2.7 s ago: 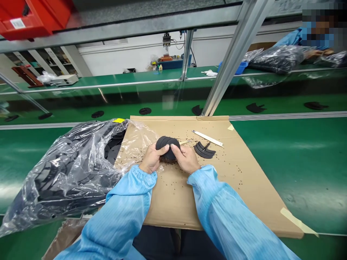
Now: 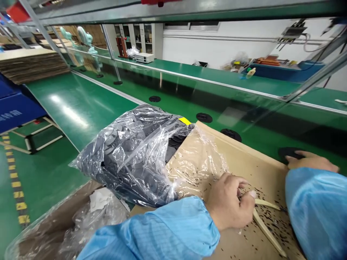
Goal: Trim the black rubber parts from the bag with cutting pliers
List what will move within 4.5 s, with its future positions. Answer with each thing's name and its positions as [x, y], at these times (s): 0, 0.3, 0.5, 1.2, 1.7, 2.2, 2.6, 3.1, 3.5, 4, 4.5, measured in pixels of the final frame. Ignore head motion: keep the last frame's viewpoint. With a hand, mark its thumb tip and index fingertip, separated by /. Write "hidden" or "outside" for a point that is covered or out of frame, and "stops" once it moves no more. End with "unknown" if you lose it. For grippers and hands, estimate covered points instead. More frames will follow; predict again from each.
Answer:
black curved rubber part: hidden [295, 154] [270, 188] [242, 187] [235, 180] [237, 183] [235, 180] [245, 181] [239, 190] [241, 196] [247, 205]
cream-handled cutting pliers: [261, 215] [261, 215] [261, 215] [259, 208] [271, 215] [265, 212] [259, 208] [262, 211] [253, 212] [246, 211] [244, 212]
left hand: [255, 197]/[251, 186] [252, 189]/[244, 179] [251, 187]/[243, 181] [243, 178]/[234, 173] [232, 172]/[230, 171] [237, 175]/[233, 171] [237, 182]/[231, 170] [245, 177]/[230, 171] [247, 179]/[239, 177] [245, 182]/[245, 183] [263, 194]/[247, 187]

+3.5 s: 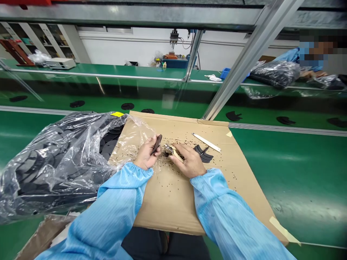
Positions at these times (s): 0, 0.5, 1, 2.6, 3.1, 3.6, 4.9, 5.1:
black curved rubber part: [157, 143] [159, 146] [161, 149] hidden hidden hidden [166, 142] [166, 142]
black rubber disc: hidden hidden hidden hidden hidden [145, 133] [171, 150] [171, 150]
cream-handled cutting pliers: [173, 152] [171, 155] [173, 156] [185, 149] stops
right hand: [171, 156]/[171, 145] [169, 159]/[169, 148] [171, 160]/[169, 151] [111, 145]/[111, 147] [109, 142]/[109, 143] [151, 139]/[146, 135] [174, 146]/[176, 156] [174, 146]/[179, 157]

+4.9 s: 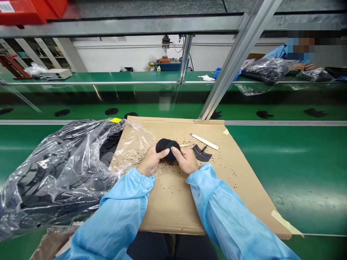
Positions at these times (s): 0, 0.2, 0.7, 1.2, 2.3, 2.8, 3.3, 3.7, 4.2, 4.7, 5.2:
black curved rubber part: [164, 144] [164, 144] [165, 143] [168, 146] [165, 142] [161, 128] [157, 115] stops
black rubber disc: [170, 152] [170, 152] [165, 148] [166, 151] [170, 148] [165, 131] [161, 116] stops
black curved rubber part: [202, 154] [202, 154] [202, 154] [202, 154] [202, 154] [202, 154] [198, 149] [199, 148] [155, 144] [152, 138] [153, 138]
cream-handled cutting pliers: [185, 146] [185, 146] [185, 146] [185, 146] [185, 146] [185, 146] [185, 146] [185, 146] [181, 148] [177, 151] [182, 141]
left hand: [170, 150]/[170, 142] [171, 150]/[170, 143] [166, 144]/[165, 143] [168, 144]/[170, 149] [165, 142]/[163, 140] [164, 142]/[160, 139] [165, 143]/[163, 142] [164, 143]/[163, 143] [156, 138]/[164, 139] [157, 136]/[160, 140] [158, 139]/[156, 137]
right hand: [173, 147]/[176, 157] [173, 147]/[178, 158] [171, 151]/[167, 146] [172, 150]/[168, 148] [172, 146]/[173, 145] [169, 106]/[171, 98] [195, 150]/[198, 141] [199, 148]/[199, 147] [161, 153]/[157, 141] [173, 155]/[173, 146] [180, 144]/[177, 135]

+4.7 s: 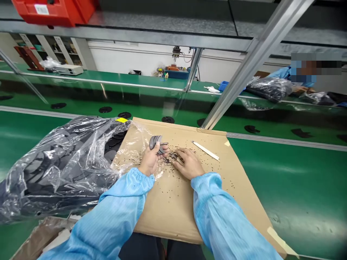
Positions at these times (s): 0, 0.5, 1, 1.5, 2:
black curved rubber part: [156, 142] [157, 142] [158, 145] [158, 146] [164, 143]
cream-handled cutting pliers: [178, 157] [184, 147] [177, 153] stops
left hand: [160, 140]/[163, 144] [162, 143]/[160, 141] [164, 147]/[161, 143] stops
right hand: [173, 160]/[175, 151] [183, 150]/[181, 141] [174, 154]/[173, 147] [174, 155]/[172, 148] [175, 153]/[176, 145]

